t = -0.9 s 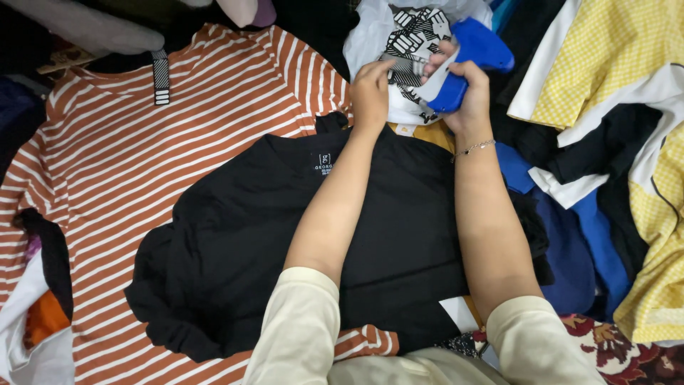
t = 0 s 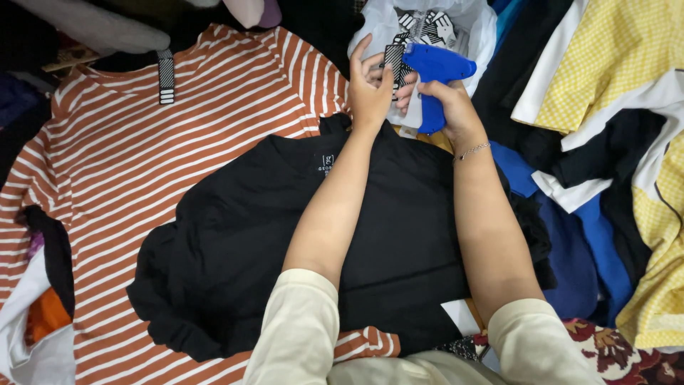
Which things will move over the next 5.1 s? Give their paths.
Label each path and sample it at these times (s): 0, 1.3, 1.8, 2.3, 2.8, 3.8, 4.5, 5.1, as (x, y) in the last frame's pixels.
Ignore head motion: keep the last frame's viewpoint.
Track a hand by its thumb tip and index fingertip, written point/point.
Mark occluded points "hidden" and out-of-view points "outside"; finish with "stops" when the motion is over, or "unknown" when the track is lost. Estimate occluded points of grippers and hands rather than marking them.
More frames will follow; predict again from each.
blue and white tagging gun: (436, 75) (378, 110) (380, 138) (380, 143) stops
black and white striped hang tag: (392, 71) (352, 118) (356, 141) (355, 147) (354, 154) stops
left hand: (389, 66)/(369, 38) (318, 102)/(310, 72) (327, 141)/(316, 139) (318, 140)/(323, 121) (317, 138)/(322, 114) (323, 137)/(319, 115) (322, 137)/(320, 117) (324, 146)/(322, 113)
right hand: (417, 89)/(405, 79) (369, 112)/(348, 108) (376, 139)/(345, 135) (377, 147)/(348, 142) (374, 152)/(353, 152) (370, 151)/(358, 147) (366, 157)/(355, 148) (366, 158)/(355, 146)

